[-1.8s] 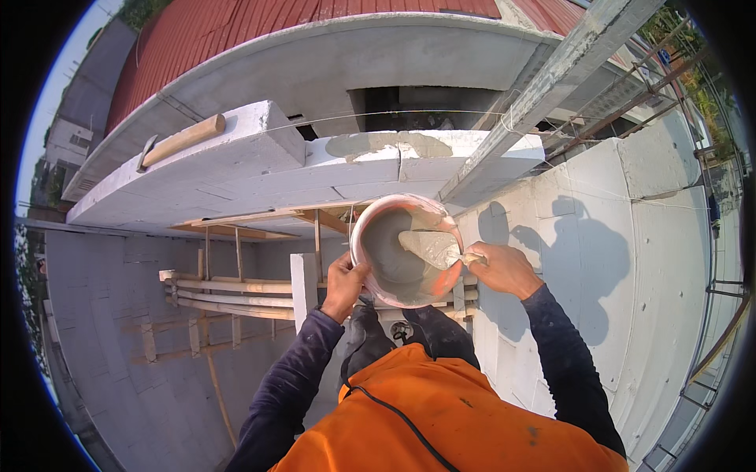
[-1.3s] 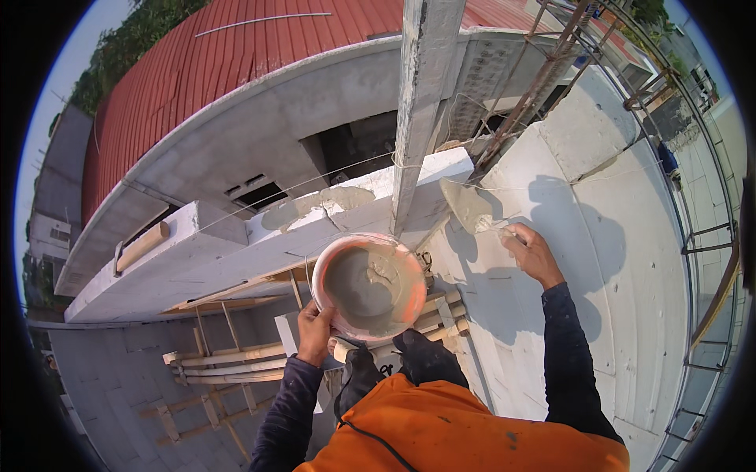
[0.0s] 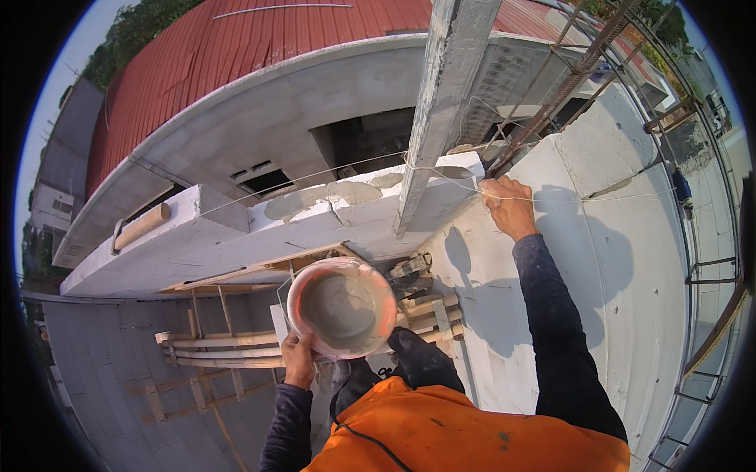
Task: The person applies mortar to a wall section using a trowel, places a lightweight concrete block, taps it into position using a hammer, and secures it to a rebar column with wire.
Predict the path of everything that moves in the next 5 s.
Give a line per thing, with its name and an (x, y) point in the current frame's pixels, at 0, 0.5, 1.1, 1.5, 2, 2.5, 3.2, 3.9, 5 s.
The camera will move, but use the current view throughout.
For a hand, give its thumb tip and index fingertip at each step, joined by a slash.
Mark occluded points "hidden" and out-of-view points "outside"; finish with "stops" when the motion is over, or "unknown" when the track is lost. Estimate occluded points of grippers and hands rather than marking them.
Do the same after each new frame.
pink mortar bucket: (341, 308) (353, 312) (348, 316) (353, 308) (386, 293) (381, 288) (347, 315) stops
mortar trowel: (461, 177) (459, 177) (480, 196) (470, 233) (411, 293) (475, 234) (474, 177) (483, 216) (483, 201)
left hand: (309, 336)/(312, 328) (319, 337)/(323, 330) (317, 342)/(320, 335) (320, 332)/(322, 323) (349, 308)/(353, 297) (344, 303)/(348, 295) (317, 338)/(319, 328) stops
right hand: (488, 200)/(486, 186) (463, 212)/(474, 197) (467, 238)/(472, 237) (476, 261)/(479, 269) (423, 304)/(434, 302) (498, 259)/(503, 272) (502, 208)/(506, 201) (497, 235)/(490, 249) (499, 211)/(495, 227)

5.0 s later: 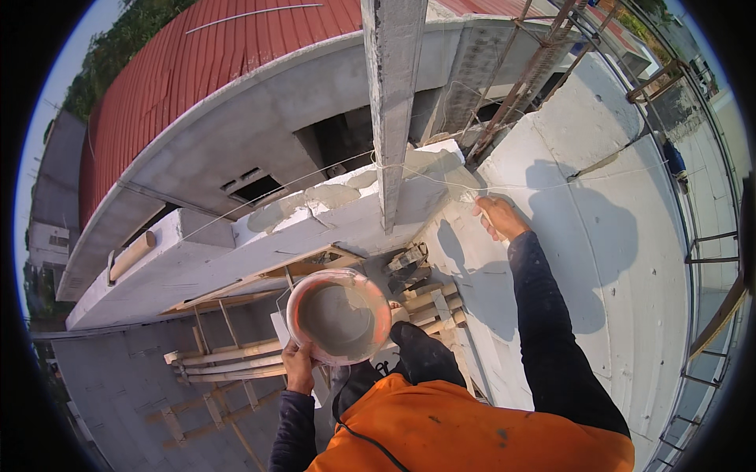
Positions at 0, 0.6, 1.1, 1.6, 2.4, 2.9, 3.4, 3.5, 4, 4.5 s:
pink mortar bucket: (339, 316) (349, 301) (311, 315) (274, 366) (259, 354) (274, 337) (270, 360) (269, 368) (268, 386) (271, 383)
mortar trowel: (465, 191) (371, 279) (315, 282) (236, 256) (259, 346) (274, 338) (250, 253) (244, 256) (254, 282) (234, 251)
left hand: (308, 343)/(310, 336) (326, 323)/(328, 310) (296, 340)/(297, 329) (269, 395)/(268, 386) (261, 380)/(260, 370) (269, 361)/(269, 351) (263, 390)/(262, 381) (264, 399)/(263, 391) (268, 416)/(267, 410) (271, 413)/(269, 406)
right hand: (482, 200)/(480, 216) (388, 294)/(401, 287) (362, 286)/(364, 300) (234, 298)/(243, 287) (305, 356)/(312, 344) (310, 332)/(331, 341) (251, 289)/(259, 287) (241, 302)/(249, 295) (251, 316)/(259, 316) (228, 289)/(236, 293)

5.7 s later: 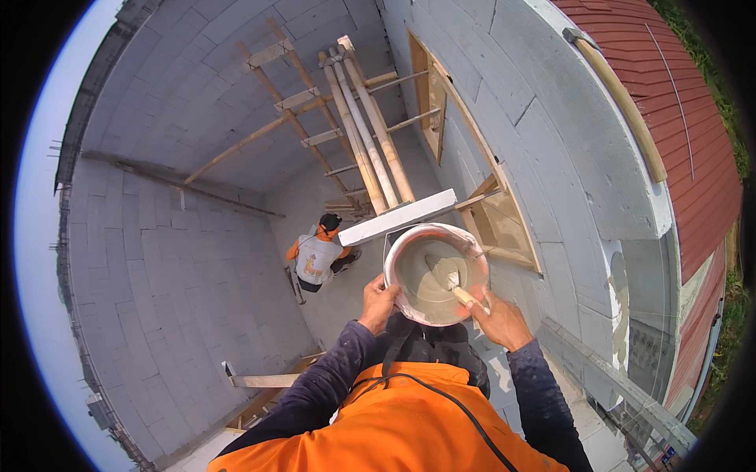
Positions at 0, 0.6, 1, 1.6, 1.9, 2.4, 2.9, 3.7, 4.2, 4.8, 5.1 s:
pink mortar bucket: (436, 274) (383, 175) (375, 170) (370, 172) (377, 173) stops
mortar trowel: (455, 286) (398, 174) (387, 163) (383, 166) (386, 173) stops
left hand: (398, 288)/(402, 277) (366, 199)/(366, 195) (366, 191)/(364, 190) (366, 197)/(357, 206) (390, 248)/(380, 245) (384, 298)/(388, 281) (391, 285)/(389, 277) (367, 277)/(366, 270) (392, 287)/(388, 281) (407, 339)/(398, 340) (400, 316)/(387, 331)
right hand: (472, 306)/(490, 292) (490, 283)/(496, 288) (472, 324)/(472, 332) (461, 347)/(466, 353) (454, 373)/(457, 375) (442, 342)/(454, 344) (494, 354)/(487, 360) (512, 335)/(505, 343) (464, 374)/(463, 375) (501, 354)/(511, 348) (488, 289)/(499, 273)

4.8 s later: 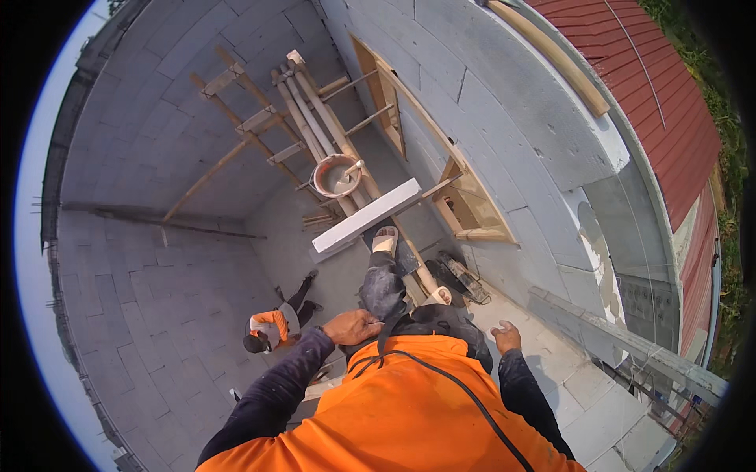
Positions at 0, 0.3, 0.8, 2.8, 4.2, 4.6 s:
white lightweight concrete block: (366, 217) (366, 217) (363, 223) (729, 195) (669, 230) (651, 241)
left hand: (382, 329)/(375, 333) (371, 309)/(364, 326) (346, 255)/(331, 240) unknown
right hand: (489, 328)/(498, 321) (459, 267)/(467, 250) (395, 220)/(386, 194) unknown

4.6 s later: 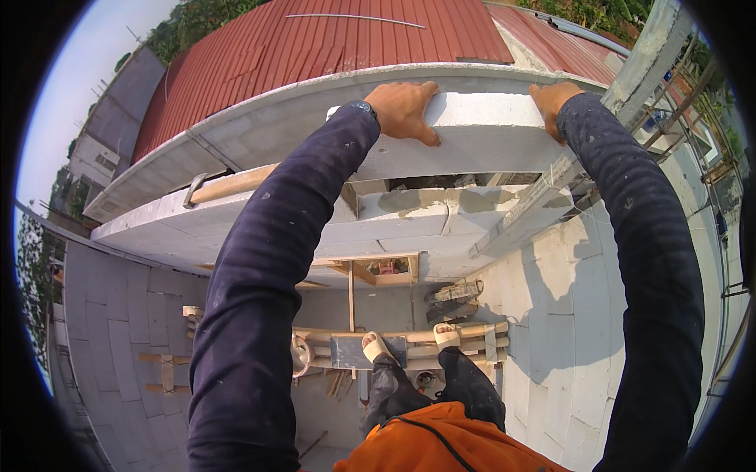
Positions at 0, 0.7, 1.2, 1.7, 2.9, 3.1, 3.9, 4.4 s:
white lightweight concrete block: (455, 133) (458, 149) (454, 160) (458, 163) (474, 171) (484, 175) (491, 178) (483, 176)
left hand: (436, 143)/(431, 93) (439, 156)/(438, 106) (436, 164)/(440, 118) (438, 165)/(442, 119) (385, 190)/(376, 137) (363, 194)/(377, 133) (362, 192)/(381, 138) (378, 175)/(361, 142)
right hand: (567, 140)/(542, 92) (566, 153)/(539, 108) (562, 156)/(536, 116) (562, 155)/(538, 119) (577, 222)/(582, 217) (571, 204)/(577, 201) (570, 206)/(572, 202) (576, 206)/(576, 199)

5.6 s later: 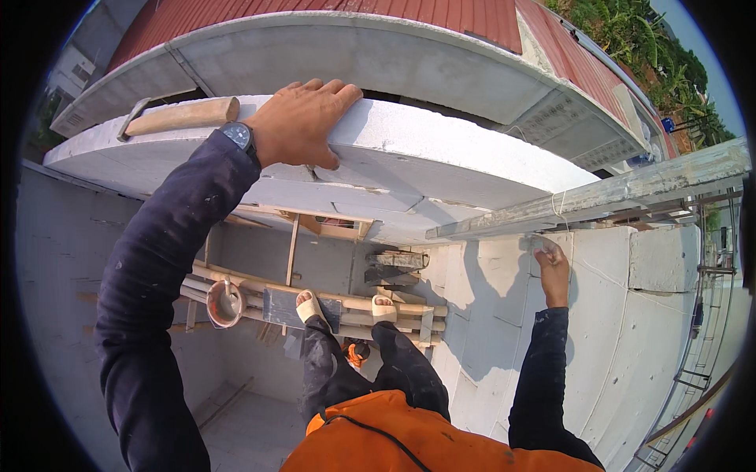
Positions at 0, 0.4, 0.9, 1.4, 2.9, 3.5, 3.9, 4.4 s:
wooden-handled hammer: (177, 117) (177, 117) (177, 117) (177, 117) (177, 117) (156, 111) (164, 102) (431, 289)
left hand: (332, 157)/(354, 95) (335, 150)/(363, 95) (334, 149)/(362, 92) (332, 159)/(358, 97) (271, 149)/(313, 59) (186, 133)/(198, 89) (162, 122)/(167, 92) (282, 131)/(301, 17)
right hand: (546, 250)/(549, 241) (591, 220)/(606, 166) (587, 206)/(584, 164) (589, 204)/(586, 161) (606, 231)/(629, 180) (194, 108)/(213, 74) (175, 123)/(192, 90) (390, 316)/(420, 292)

